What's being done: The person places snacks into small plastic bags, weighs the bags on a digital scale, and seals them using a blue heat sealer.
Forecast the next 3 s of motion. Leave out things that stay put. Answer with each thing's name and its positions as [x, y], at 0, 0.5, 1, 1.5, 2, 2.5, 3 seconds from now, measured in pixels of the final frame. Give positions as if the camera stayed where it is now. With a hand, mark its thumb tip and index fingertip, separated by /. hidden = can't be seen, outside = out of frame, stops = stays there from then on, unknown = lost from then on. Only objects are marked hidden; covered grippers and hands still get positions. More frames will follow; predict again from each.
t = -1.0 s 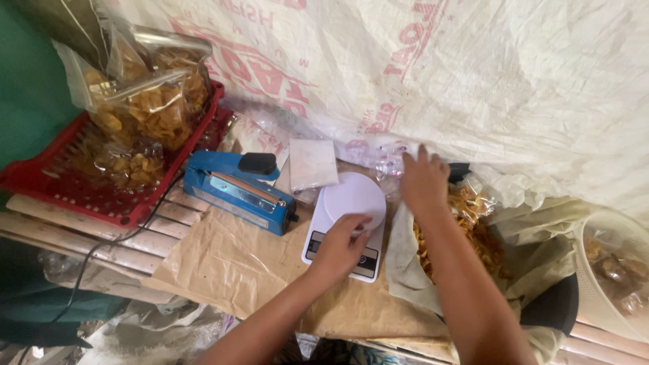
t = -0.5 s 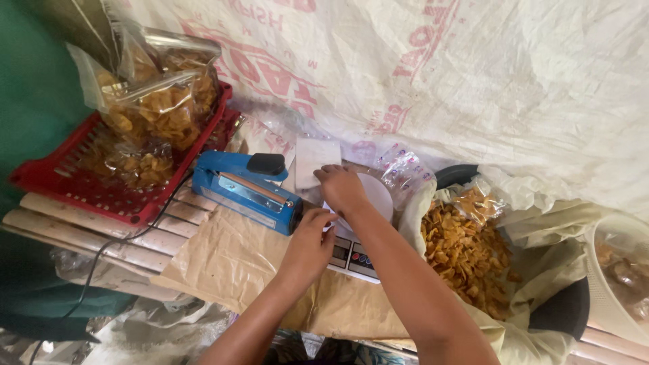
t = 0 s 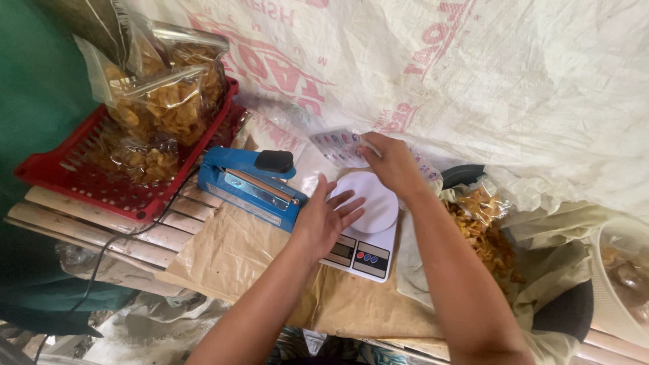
stack of small plastic bags: [342, 148] [362, 175] [332, 142] [322, 156] [332, 156] stops
small clear plastic bag: hidden hidden hidden [355, 167] [422, 202] [400, 216] [408, 227]
left hand: [319, 179]/[338, 181] [327, 147]/[364, 149] [304, 139]/[337, 135] [338, 194]/[314, 176] [402, 210]/[410, 213] [391, 213]/[379, 225] [401, 208]/[395, 224]
right hand: [362, 151]/[363, 139] [389, 175]/[385, 164] [344, 166]/[336, 159] [370, 167]/[369, 166] [452, 203]/[442, 202] [433, 219]/[448, 204] [419, 235]/[416, 227]

